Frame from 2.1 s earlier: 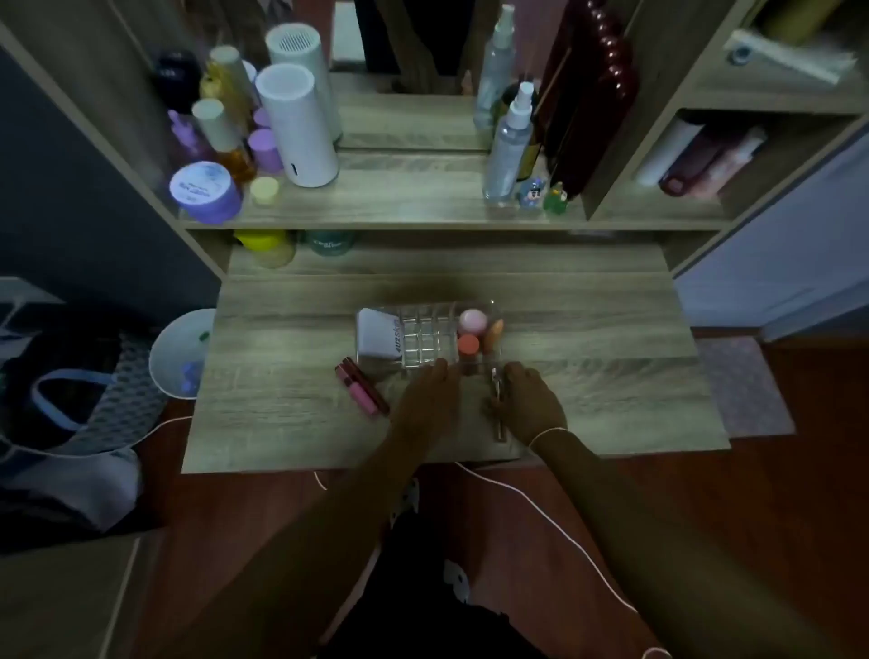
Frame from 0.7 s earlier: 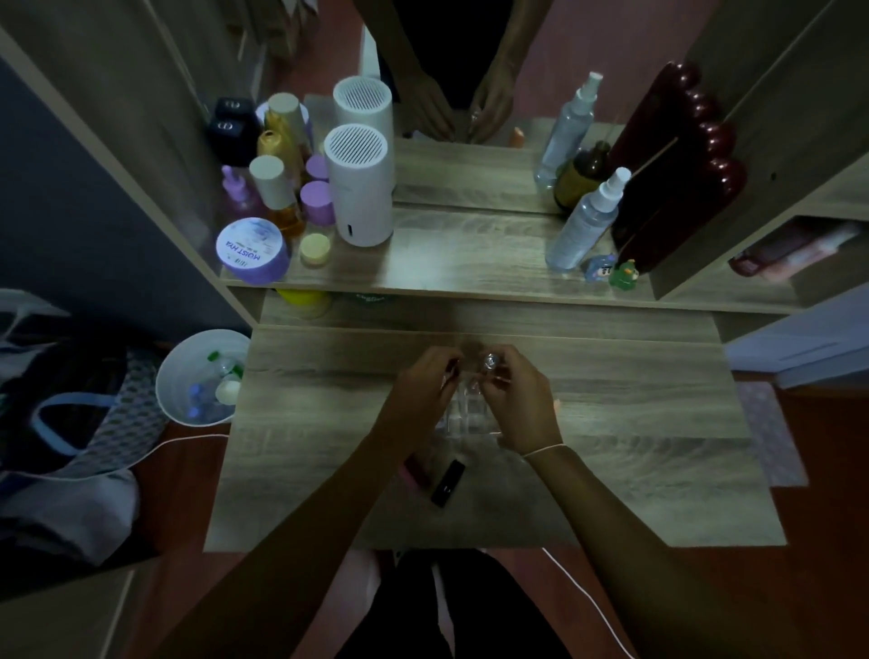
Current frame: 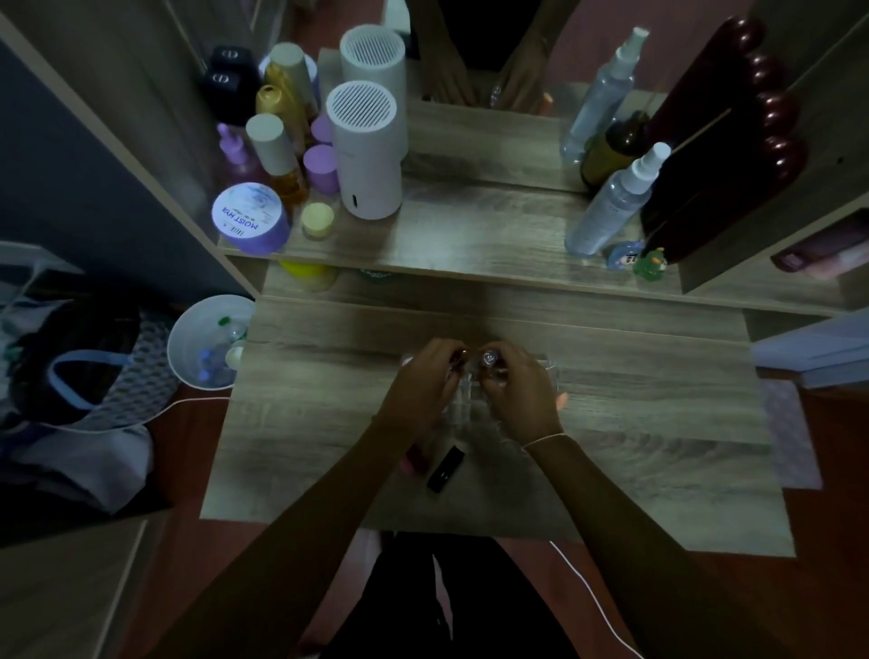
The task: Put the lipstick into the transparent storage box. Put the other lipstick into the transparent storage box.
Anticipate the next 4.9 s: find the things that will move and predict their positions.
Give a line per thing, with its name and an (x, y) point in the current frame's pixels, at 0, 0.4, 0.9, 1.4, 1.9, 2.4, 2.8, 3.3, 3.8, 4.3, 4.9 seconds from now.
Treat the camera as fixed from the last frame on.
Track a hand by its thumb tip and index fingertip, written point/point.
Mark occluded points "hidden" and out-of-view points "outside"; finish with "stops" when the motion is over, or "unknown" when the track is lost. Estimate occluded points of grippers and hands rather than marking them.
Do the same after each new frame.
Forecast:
pink lipstick: (406, 465) (406, 465) (406, 465) (380, 452) (328, 446) (317, 420) (433, 365) (460, 383) stops
long dark red lipstick: (418, 459) (418, 459) (418, 459) (418, 459) (371, 454) (392, 456) (517, 399) (521, 366) (514, 364) (524, 356) (541, 352)
left hand: (458, 367)/(462, 347) (457, 367)/(450, 338) (379, 418)/(360, 396) (389, 438)/(356, 422) (344, 442)/(320, 432) (333, 423)/(319, 391) (438, 373)/(433, 354) (468, 388)/(467, 383) (457, 393)/(452, 382) (471, 389)/(452, 371) (468, 473)/(463, 433)
right hand: (486, 372)/(482, 354) (484, 379)/(491, 339) (463, 448)/(458, 430) (392, 443)/(403, 440) (391, 447)/(396, 446) (414, 458)/(403, 441) (515, 400)/(514, 390) (520, 374)/(516, 362) (503, 368)/(503, 361) (523, 340)/(530, 324) (537, 364)/(545, 352)

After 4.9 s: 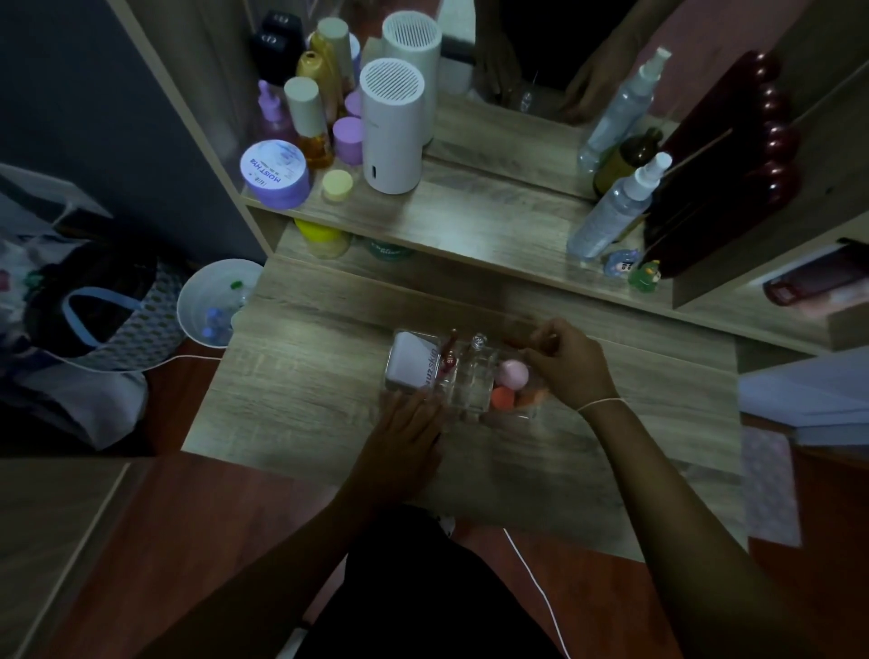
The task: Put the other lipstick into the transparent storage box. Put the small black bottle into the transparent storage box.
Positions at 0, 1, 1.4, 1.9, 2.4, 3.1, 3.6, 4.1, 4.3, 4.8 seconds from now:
long dark red lipstick: (527, 341) (497, 350) stops
small black bottle: (421, 444) (421, 444) (421, 444) (421, 444) (430, 444) (474, 377) (468, 376) stops
left hand: (440, 448)/(442, 411) (436, 454)/(438, 409) (436, 451)/(439, 409) (376, 420)/(373, 376) (379, 420)/(376, 382) (380, 421)/(380, 381) (379, 423)/(378, 382) (379, 423)/(379, 382) (379, 423)/(378, 381) (379, 420)/(366, 378)
right hand: (523, 354)/(531, 343) (483, 363)/(488, 356) (496, 367)/(492, 351) (442, 439)/(432, 420) (439, 454)/(432, 428) (473, 388)/(473, 372) (474, 386)/(472, 367) (473, 380)/(475, 363) (474, 383)/(477, 365) (521, 424)/(520, 421)

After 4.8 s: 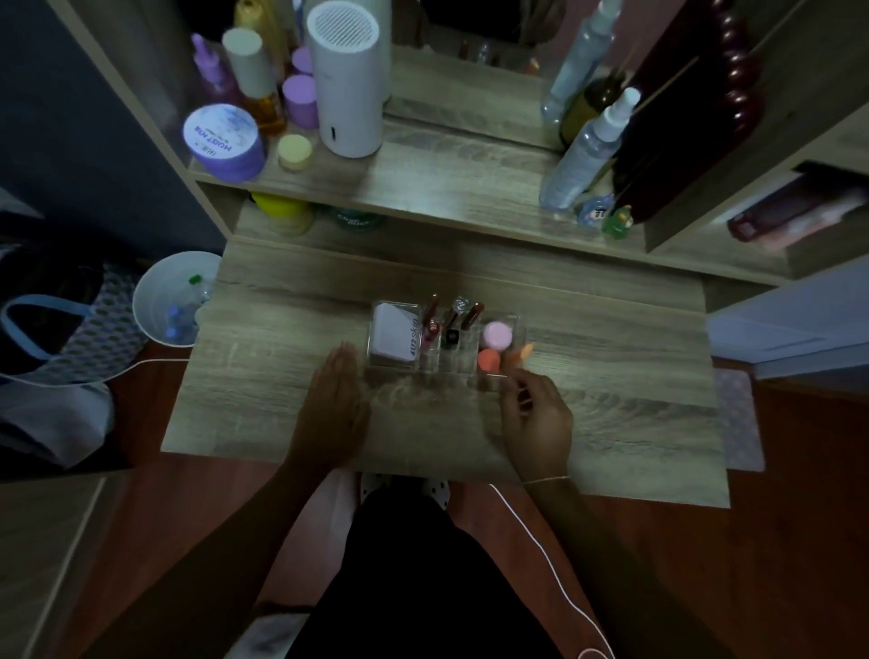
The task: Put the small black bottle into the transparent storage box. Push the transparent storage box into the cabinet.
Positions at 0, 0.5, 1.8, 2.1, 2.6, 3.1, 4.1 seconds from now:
transparent storage box: (444, 342) (444, 342) (444, 342) (444, 342) (444, 342) (444, 342) (586, 329)
silver-capped lipstick: (459, 308) (459, 308) (459, 308) (459, 308) (459, 308) (459, 308) (612, 298)
brown lip gloss tube: (430, 308) (430, 308) (430, 308) (430, 308) (430, 308) (430, 308) (585, 295)
pink lipstick: (430, 332) (430, 332) (430, 332) (430, 332) (430, 332) (430, 332) (576, 316)
long dark red lipstick: (471, 317) (471, 317) (471, 317) (471, 317) (471, 317) (471, 317) (622, 306)
small black bottle: (451, 336) (451, 336) (451, 336) (451, 335) (454, 336) (454, 336) (592, 327)
left hand: (367, 395)/(349, 355) (387, 389)/(367, 348) (386, 396)/(363, 350) (389, 393)/(365, 348) (388, 400)/(362, 352) (405, 391)/(381, 346) (533, 383)/(523, 329)
right hand: (511, 382)/(509, 379) (506, 393)/(514, 379) (457, 340)/(457, 332) (461, 343)/(465, 335) (499, 402)/(521, 365) (503, 403)/(536, 363) (626, 383)/(660, 351)

